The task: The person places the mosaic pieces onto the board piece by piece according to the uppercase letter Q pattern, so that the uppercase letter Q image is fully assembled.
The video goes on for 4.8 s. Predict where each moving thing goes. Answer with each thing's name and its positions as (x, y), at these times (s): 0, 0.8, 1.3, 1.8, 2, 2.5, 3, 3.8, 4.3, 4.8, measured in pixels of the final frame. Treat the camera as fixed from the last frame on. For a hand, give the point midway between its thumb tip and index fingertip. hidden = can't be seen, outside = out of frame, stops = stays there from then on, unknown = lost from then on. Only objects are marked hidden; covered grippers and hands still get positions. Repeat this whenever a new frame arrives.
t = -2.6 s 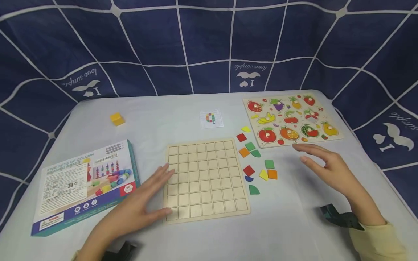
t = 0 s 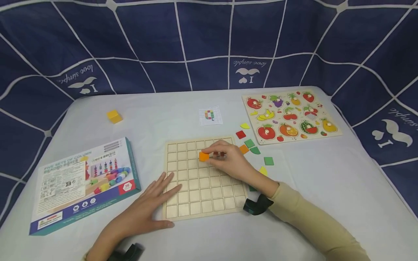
orange square tile: (204, 157) (193, 163) stops
orange square tile: (244, 149) (244, 149) (244, 149) (244, 149) (244, 149) (243, 150) (243, 151) (210, 156) (196, 168) (193, 172)
right hand: (202, 158) (188, 165) (189, 163) (236, 145) (243, 148) (242, 151) (241, 151) (205, 158) (190, 170) (190, 172)

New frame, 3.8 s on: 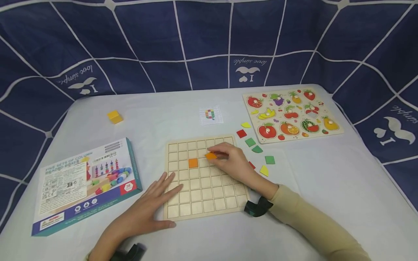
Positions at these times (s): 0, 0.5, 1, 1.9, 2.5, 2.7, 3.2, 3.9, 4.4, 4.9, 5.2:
orange square tile: (211, 156) (197, 168) (194, 172) stops
green square tile: (270, 159) (270, 159) (270, 159) (270, 159) (270, 159) (269, 159) (269, 160) (243, 147) (215, 156) (214, 159) (213, 161)
right hand: (206, 158) (191, 170) (191, 172) (225, 149) (272, 155) (270, 159) (269, 162) (241, 148) (211, 157) (210, 160) (210, 160)

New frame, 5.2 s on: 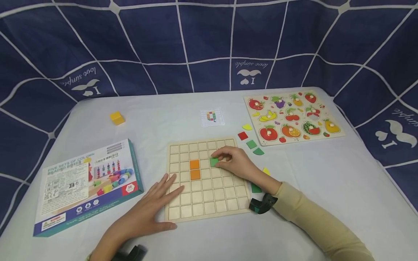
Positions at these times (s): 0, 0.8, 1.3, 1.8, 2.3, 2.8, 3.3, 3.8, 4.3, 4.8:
red square tile: (250, 169) (250, 169) (250, 169) (250, 169) (241, 161) (212, 172) (208, 180) stops
right hand: (212, 162) (258, 153) (249, 170) (249, 170) (239, 163) (210, 174) (203, 183) (204, 182) (223, 154) (256, 147)

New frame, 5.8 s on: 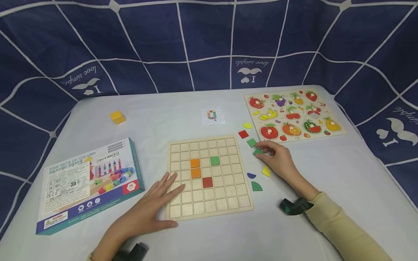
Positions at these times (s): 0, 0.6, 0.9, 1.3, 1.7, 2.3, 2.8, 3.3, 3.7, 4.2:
green quarter-circle tile: (258, 152) (232, 159) (211, 172) (202, 178) (200, 179) (199, 182) stops
right hand: (256, 152) (227, 159) (205, 173) (195, 181) (194, 184) (195, 184) (195, 185) (195, 187) (194, 186) (230, 154)

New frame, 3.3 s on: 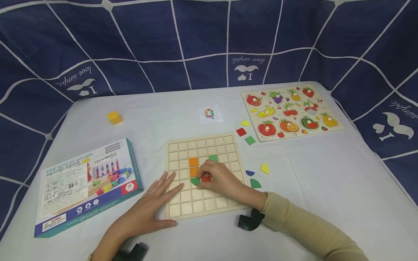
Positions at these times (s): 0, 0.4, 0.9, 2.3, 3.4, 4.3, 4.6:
yellow quarter-circle tile: (265, 168) (265, 168) hidden (265, 168) (255, 159) (202, 148) (196, 147)
right hand: (194, 186) (193, 185) (228, 152) (263, 173) (252, 163) (197, 146) (193, 144)

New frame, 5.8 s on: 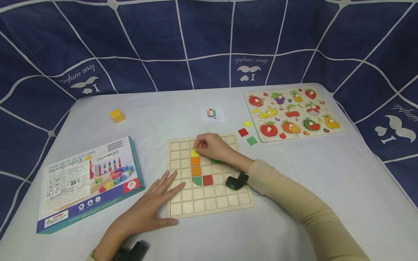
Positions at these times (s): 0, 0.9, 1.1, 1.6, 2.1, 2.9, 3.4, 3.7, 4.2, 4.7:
green square tile: (251, 141) (251, 141) (251, 141) (253, 141) (250, 143) (247, 143) (247, 141) (247, 138) (233, 145) (218, 166)
right hand: (192, 151) (225, 126) (244, 127) (251, 141) (247, 144) (245, 144) (245, 142) (245, 139) (231, 146) (215, 168)

